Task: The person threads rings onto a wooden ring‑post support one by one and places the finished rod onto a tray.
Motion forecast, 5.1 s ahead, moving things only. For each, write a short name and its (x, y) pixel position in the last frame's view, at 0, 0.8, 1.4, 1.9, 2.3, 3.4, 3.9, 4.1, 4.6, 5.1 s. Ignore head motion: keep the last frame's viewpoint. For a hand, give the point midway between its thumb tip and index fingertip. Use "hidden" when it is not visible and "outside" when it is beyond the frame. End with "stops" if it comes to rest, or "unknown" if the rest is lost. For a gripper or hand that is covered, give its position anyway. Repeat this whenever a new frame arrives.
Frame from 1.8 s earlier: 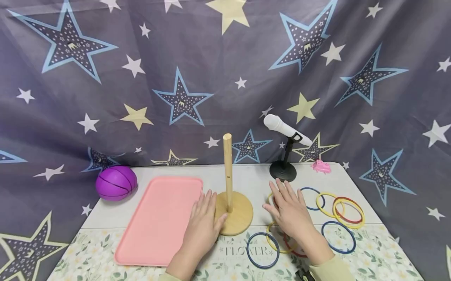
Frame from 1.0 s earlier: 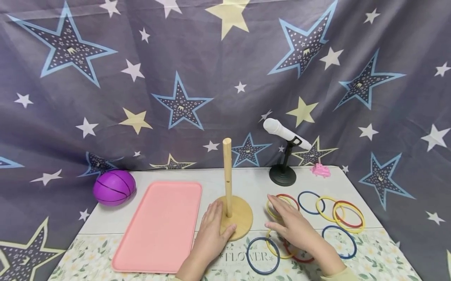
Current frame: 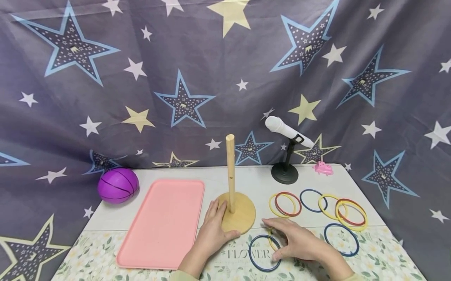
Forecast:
blue plastic ring: (265, 253) (262, 251) (266, 252) (268, 244) (266, 228) (264, 179) (266, 168) (263, 161) (251, 143) (237, 141)
right hand: (261, 236) (259, 240) (263, 235) (263, 228) (266, 213) (271, 166) (273, 157) (271, 151) (260, 135) (246, 136)

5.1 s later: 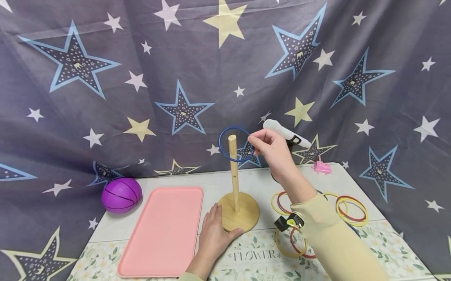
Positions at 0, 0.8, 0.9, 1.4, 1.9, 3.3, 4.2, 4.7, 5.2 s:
blue plastic ring: (237, 144) (235, 167) (236, 169) (234, 183) (237, 194) (237, 209) stops
right hand: (245, 139) (242, 160) (242, 162) (240, 175) (241, 185) (240, 198) (240, 199) (241, 198) (255, 197)

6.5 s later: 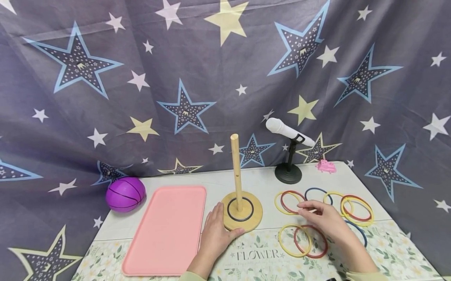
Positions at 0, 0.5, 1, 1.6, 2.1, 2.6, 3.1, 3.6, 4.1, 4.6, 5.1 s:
yellow plastic ring: (295, 240) (295, 240) (295, 240) (295, 240) (296, 239) (301, 241) (301, 239) (298, 234) (296, 230) (295, 219) (293, 208)
right hand: (292, 207) (297, 217) (296, 223) (293, 227) (293, 228) (293, 226) (294, 223) (295, 219) (296, 214) (296, 204) (295, 193)

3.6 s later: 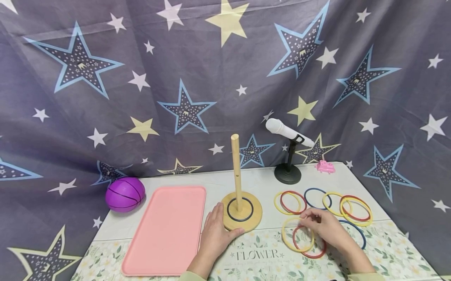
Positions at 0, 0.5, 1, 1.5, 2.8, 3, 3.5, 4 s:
yellow plastic ring: (298, 234) (296, 229) (295, 219) (293, 208) (267, 157) (262, 153) (252, 145) (242, 146)
right hand: (294, 219) (295, 214) (296, 204) (295, 193) (275, 148) (271, 143) (261, 136) (251, 137)

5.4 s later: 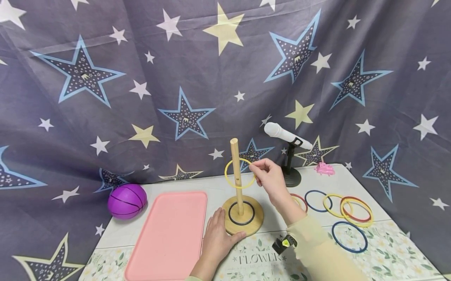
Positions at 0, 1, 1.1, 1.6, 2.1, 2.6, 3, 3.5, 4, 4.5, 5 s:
yellow plastic ring: (240, 173) (241, 195) (241, 196) (241, 208) stops
right hand: (246, 166) (245, 187) (245, 189) (244, 196) (244, 201) (244, 203) (244, 204) (244, 203) (244, 203) (248, 203) (264, 200)

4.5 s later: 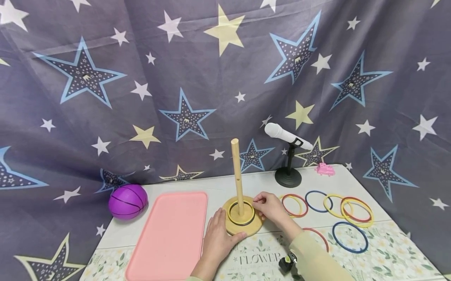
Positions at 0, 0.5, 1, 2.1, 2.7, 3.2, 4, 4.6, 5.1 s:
red plastic ring: (312, 244) (312, 244) (312, 244) (312, 244) (312, 244) (312, 244) (312, 246) (311, 245) (304, 234)
right hand: (248, 203) (264, 200) (281, 203) (301, 222) (302, 226) (301, 228) (302, 230) (302, 229) (298, 219)

